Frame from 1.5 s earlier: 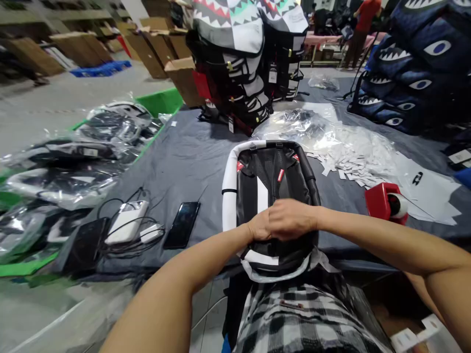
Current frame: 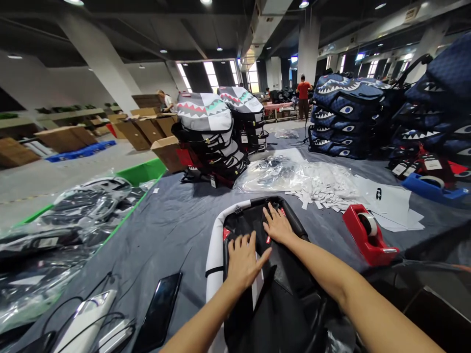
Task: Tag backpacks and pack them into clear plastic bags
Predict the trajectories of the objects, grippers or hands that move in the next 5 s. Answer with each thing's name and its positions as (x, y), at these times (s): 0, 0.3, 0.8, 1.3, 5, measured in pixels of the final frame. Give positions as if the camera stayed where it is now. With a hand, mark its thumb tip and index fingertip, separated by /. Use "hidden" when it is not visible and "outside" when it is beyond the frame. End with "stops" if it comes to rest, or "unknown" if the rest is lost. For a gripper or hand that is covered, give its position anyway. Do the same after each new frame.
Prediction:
black and white backpack: (269, 279) (265, 267) (265, 260) (262, 245) hidden
left hand: (268, 248)/(256, 231) (265, 227)/(259, 213) stops
right hand: (263, 224)/(263, 209) (270, 220)/(263, 207) (276, 189)/(272, 187) (274, 187)/(274, 188) unknown

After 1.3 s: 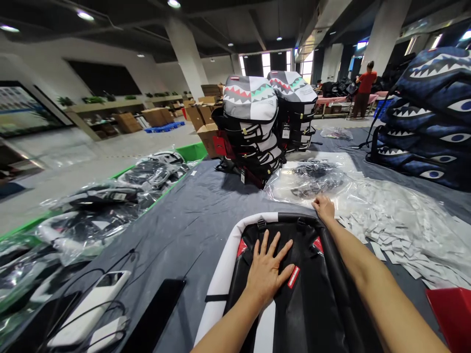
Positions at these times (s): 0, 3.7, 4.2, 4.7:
black and white backpack: (283, 294) hidden hidden (276, 243)
clear plastic bag: (309, 184) hidden hidden (274, 272)

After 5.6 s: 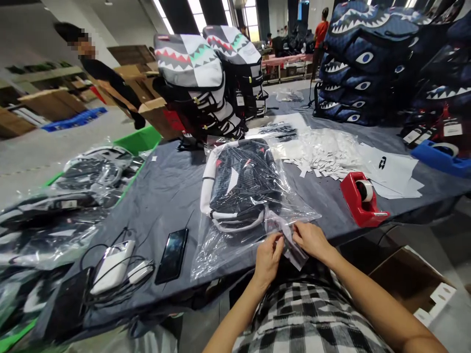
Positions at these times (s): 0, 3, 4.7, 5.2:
clear plastic bag: (247, 201) (247, 207) (250, 191) (250, 191)
left hand: (280, 239)/(284, 240) (185, 269)/(195, 273) (236, 324)/(231, 306) outside
right hand: (295, 232)/(292, 233) (331, 244)/(327, 240) (324, 267)/(323, 260) unknown

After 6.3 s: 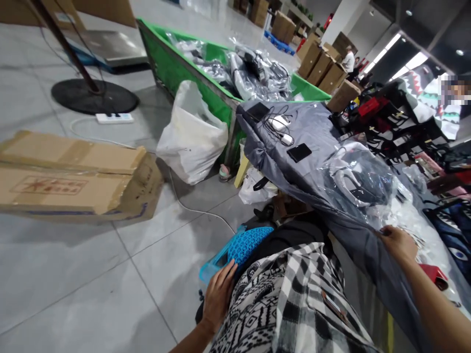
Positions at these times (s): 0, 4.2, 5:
clear plastic bag: (355, 186) (351, 194) (352, 205)
left hand: (228, 280)/(238, 263) (330, 182)/(314, 181) (323, 194)/(311, 200)
right hand: (369, 226)/(379, 235) (387, 251)/(374, 262) (388, 266)/(381, 278)

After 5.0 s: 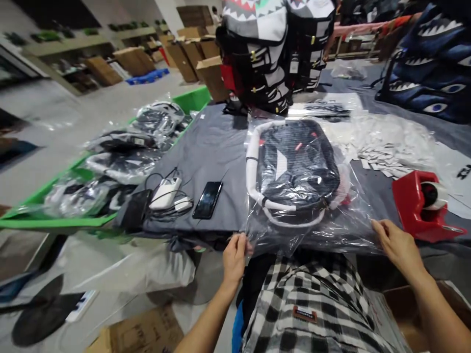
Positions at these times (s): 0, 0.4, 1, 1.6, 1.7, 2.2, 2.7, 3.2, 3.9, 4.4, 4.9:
black and white backpack: (293, 172) (293, 172) (293, 172) (296, 172) (297, 173) (308, 171) (302, 170) (295, 168) (297, 167) (291, 167) (289, 167)
clear plastic bag: (298, 188) (299, 190) (299, 183) (299, 180) (300, 181) (305, 182) (301, 180) (293, 178) (301, 180) (296, 174) (295, 174)
strip of clear tape: hidden hidden hidden hidden hidden hidden hidden hidden (436, 239) (316, 205) (314, 198)
left hand: (247, 233)/(248, 244) (232, 228)/(234, 226) (228, 232)/(234, 232) (284, 222)/(277, 208) (300, 227)/(292, 213) (296, 217)/(296, 221) (298, 206)/(292, 216) (299, 209)/(289, 214) (297, 206)/(293, 215) stops

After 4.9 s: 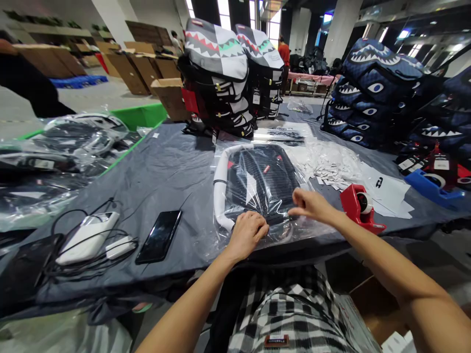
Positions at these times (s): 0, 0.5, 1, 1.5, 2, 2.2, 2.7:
strip of clear tape: hidden hidden hidden hidden (369, 237) (329, 222) (245, 210)
left hand: (269, 225)/(266, 233) (237, 230)/(235, 234) (238, 227)/(234, 232) stops
right hand: (286, 216)/(292, 205) (282, 229)/(288, 219) (385, 214)/(388, 221) unknown

